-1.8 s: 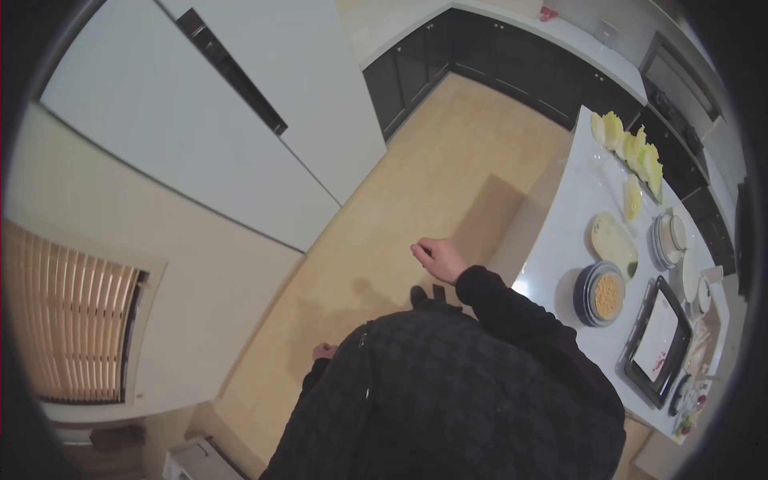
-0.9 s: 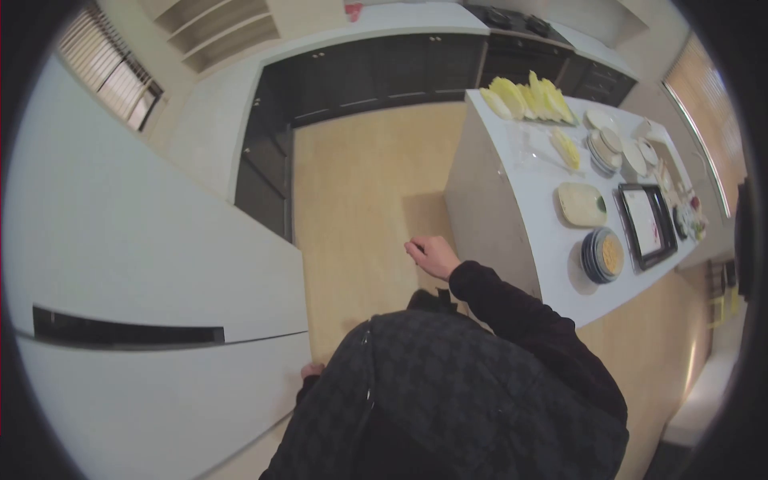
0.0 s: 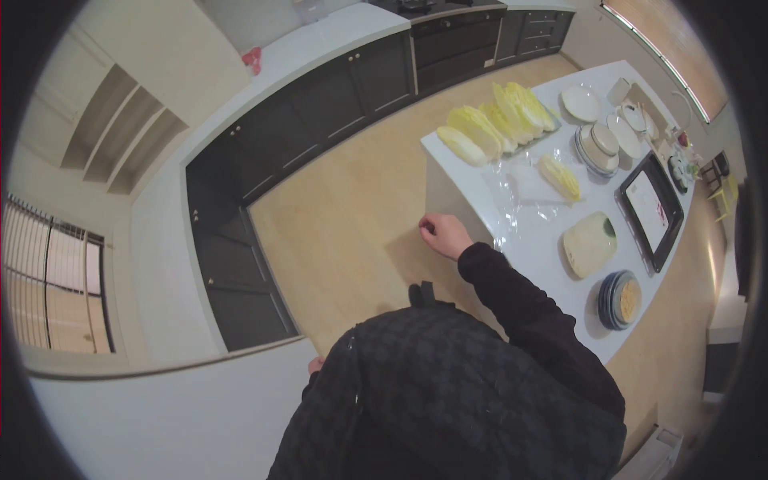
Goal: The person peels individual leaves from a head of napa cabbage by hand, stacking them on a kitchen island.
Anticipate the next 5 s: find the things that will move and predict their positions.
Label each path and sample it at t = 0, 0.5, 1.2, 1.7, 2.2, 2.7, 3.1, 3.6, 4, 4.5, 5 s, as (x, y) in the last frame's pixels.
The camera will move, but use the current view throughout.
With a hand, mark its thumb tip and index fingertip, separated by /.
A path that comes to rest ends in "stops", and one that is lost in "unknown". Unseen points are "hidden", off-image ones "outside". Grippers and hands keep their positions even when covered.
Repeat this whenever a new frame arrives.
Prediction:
bunch of napa cabbage leaves: (462, 145) (462, 145) (462, 145) (462, 145) (497, 135) (483, 120) (449, 93) (381, 47) (389, 39) (454, 19) (501, 17)
left hand: (332, 354)/(327, 362) (300, 278)/(297, 280) (447, 153)/(466, 135) (469, 138)/(479, 134) (482, 126)/(487, 125) (490, 110)/(489, 115) (453, 88)/(458, 93) (379, 44)/(397, 46) (385, 35)/(402, 35) (452, 16)/(466, 21) (506, 11)/(516, 21)
right hand: (425, 227)/(424, 229) (441, 175)/(440, 173) (452, 174)/(453, 174) (467, 166)/(469, 168) (476, 165)/(477, 168) (496, 146)/(485, 149) (462, 92)/(470, 94) (390, 44)/(393, 39) (399, 27)/(403, 32) (465, 15)/(466, 16) (512, 15)/(512, 16)

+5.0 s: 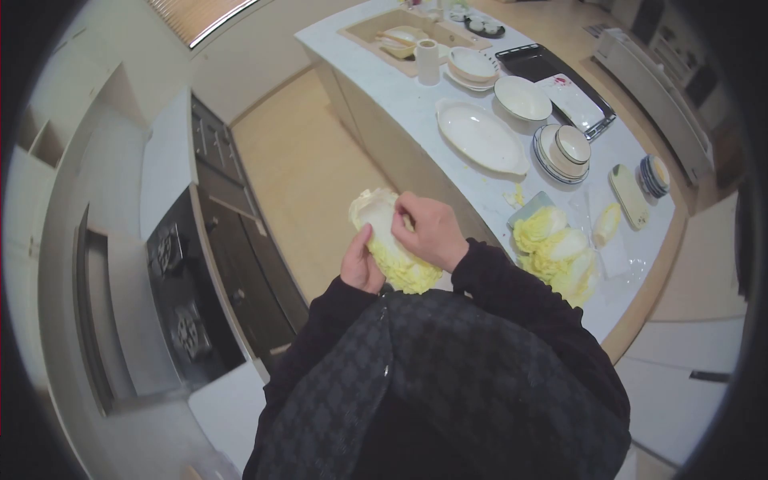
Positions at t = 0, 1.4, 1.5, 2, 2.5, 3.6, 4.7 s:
bunch of napa cabbage leaves: (391, 244) (385, 125) (395, 125) (409, 116) (415, 119) (431, 131) (428, 124)
napa cabbage leaf: hidden hidden hidden hidden hidden (453, 55) (455, 104)
left hand: (374, 225)/(389, 208) (384, 72)/(392, 78) (387, 70)/(396, 75) (393, 52)/(403, 59) (408, 58)/(417, 65) (421, 68)/(432, 76) (420, 59)/(434, 70)
right hand: (397, 219)/(404, 221) (467, 116)/(468, 119) (467, 117)/(468, 121) (467, 114)/(467, 120) (474, 116)/(473, 121) (473, 58)/(478, 62) (475, 104)/(478, 114)

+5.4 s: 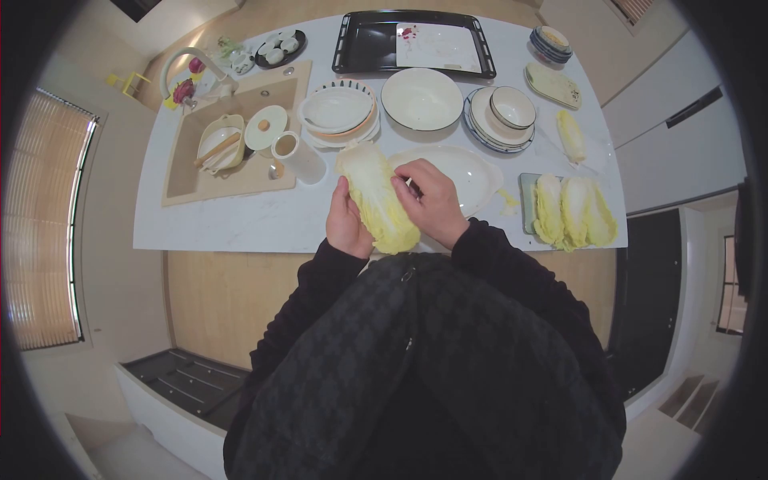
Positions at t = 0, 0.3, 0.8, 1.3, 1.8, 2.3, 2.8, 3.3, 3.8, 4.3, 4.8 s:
bunch of napa cabbage leaves: (377, 199) (369, 205) (348, 211) (365, 214) (368, 202) (415, 185) (440, 192) stops
napa cabbage leaf: hidden (385, 196) (444, 186) (434, 192) (432, 193) hidden hidden hidden hidden hidden hidden
left hand: (342, 175)/(374, 164) (350, 179)/(373, 173) (343, 200)/(348, 191) (363, 200)/(370, 197) (364, 193)/(369, 183) (382, 173)/(398, 168) (381, 192)/(387, 184) (395, 180)/(405, 178) (408, 179)/(414, 178) (392, 186)/(397, 183) (390, 189)/(393, 185)
right hand: (396, 180)/(396, 180) (405, 182)/(401, 181) (463, 166)/(463, 169) (447, 181)/(446, 177) (441, 182)/(441, 181) (418, 162)/(421, 163) (446, 183)/(449, 184) (523, 191)/(519, 198) (557, 240)/(563, 253) (556, 223)/(548, 227) (554, 213)/(550, 219)

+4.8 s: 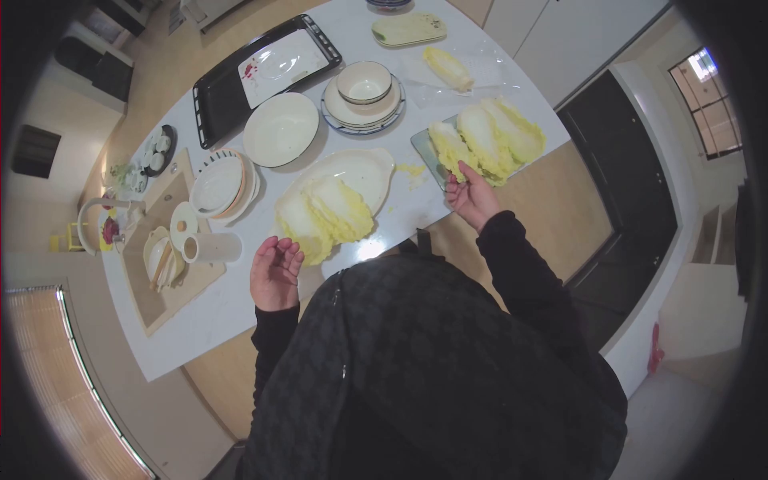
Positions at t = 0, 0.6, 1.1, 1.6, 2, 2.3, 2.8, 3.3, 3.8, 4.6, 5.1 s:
bunch of napa cabbage leaves: (454, 151) (302, 215) (286, 226) (277, 233) (251, 248) (250, 266) (254, 264) (277, 250) (280, 247) (272, 250) (266, 257)
napa cabbage leaf: hidden hidden hidden hidden (314, 157) (320, 208) (321, 227) hidden hidden hidden hidden
napa cabbage leaf: hidden hidden hidden hidden hidden hidden hidden hidden hidden (295, 187) (338, 202)
left hand: (274, 245)/(277, 238) (277, 207)/(305, 187) (243, 227)/(271, 194) (237, 231)/(264, 200) (239, 242)/(248, 227) (234, 262)/(243, 249) (233, 263)/(249, 244) (235, 250)/(259, 217) (244, 243)/(267, 214) (256, 243)/(273, 229) (260, 251)/(268, 234)
right hand: (458, 161)/(458, 168) (329, 243)/(345, 256) (297, 233)/(304, 209) (284, 231)/(284, 224) (313, 149)/(317, 140) (315, 185)/(317, 183) (294, 210)/(294, 208) (275, 237)/(277, 230) (274, 224)/(276, 225) (293, 138)/(296, 130) (333, 174)/(335, 175)

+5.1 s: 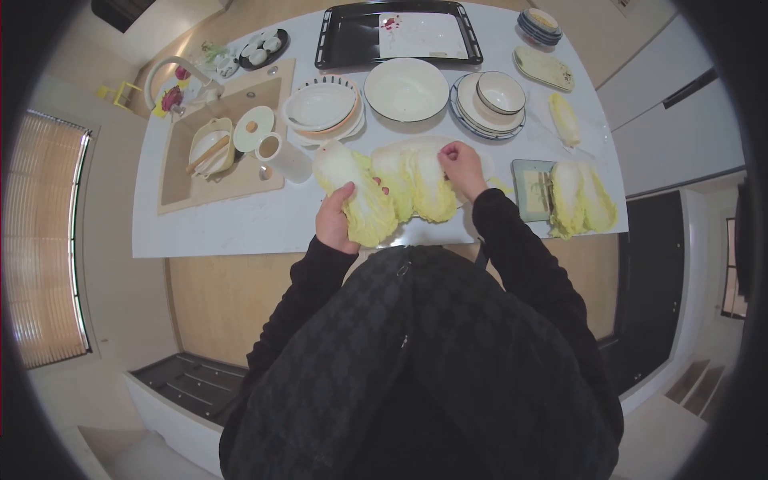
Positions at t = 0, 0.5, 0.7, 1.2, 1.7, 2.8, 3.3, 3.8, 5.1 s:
bunch of napa cabbage leaves: (354, 193) (355, 196) (358, 195) (391, 192) (431, 173) (448, 189) (448, 189) (448, 189) hidden
bunch of napa cabbage leaves: (569, 197) (569, 197) (569, 197) (569, 197) (569, 197) (567, 197) (566, 195) (565, 196) (418, 160)
left hand: (354, 184)/(366, 173) (352, 183)/(369, 180) (356, 183)/(372, 177) (369, 172)/(395, 160) (359, 174)/(384, 174) (380, 181)/(394, 179) (370, 187)/(383, 184) (374, 189)/(387, 189) (403, 136)/(426, 134)
right hand: (442, 154)/(442, 156) (430, 166)/(433, 160) (431, 169)/(437, 163) (393, 169)/(398, 165) (441, 154)/(441, 152) (576, 219)/(579, 235) (570, 211)/(570, 212) (564, 207)/(561, 207) (427, 205)/(440, 173)

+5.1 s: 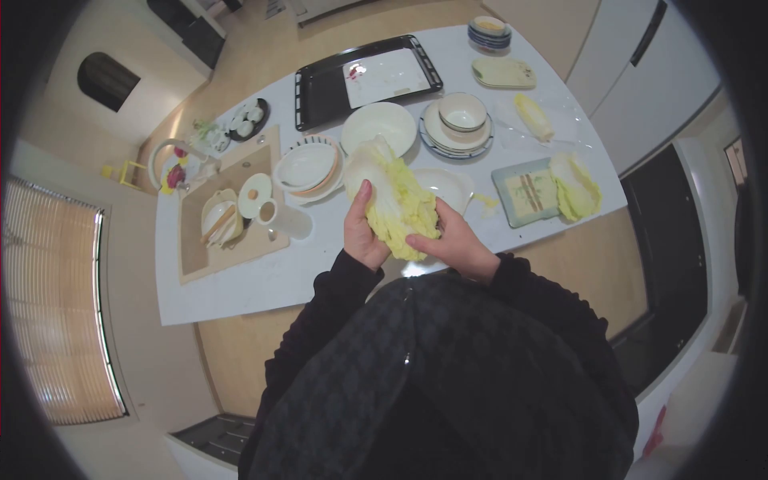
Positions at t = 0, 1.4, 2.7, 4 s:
bunch of napa cabbage leaves: (391, 197) (323, 198) (328, 234) (346, 231)
napa cabbage leaf: hidden (377, 208) (429, 207) (407, 216)
left hand: (367, 180)/(390, 173) (334, 195)/(347, 174) (329, 221)/(333, 207) (352, 218)/(355, 205)
right hand: (400, 235)/(411, 203) (379, 175)/(381, 169) (433, 176)/(441, 172) (433, 108)/(437, 103)

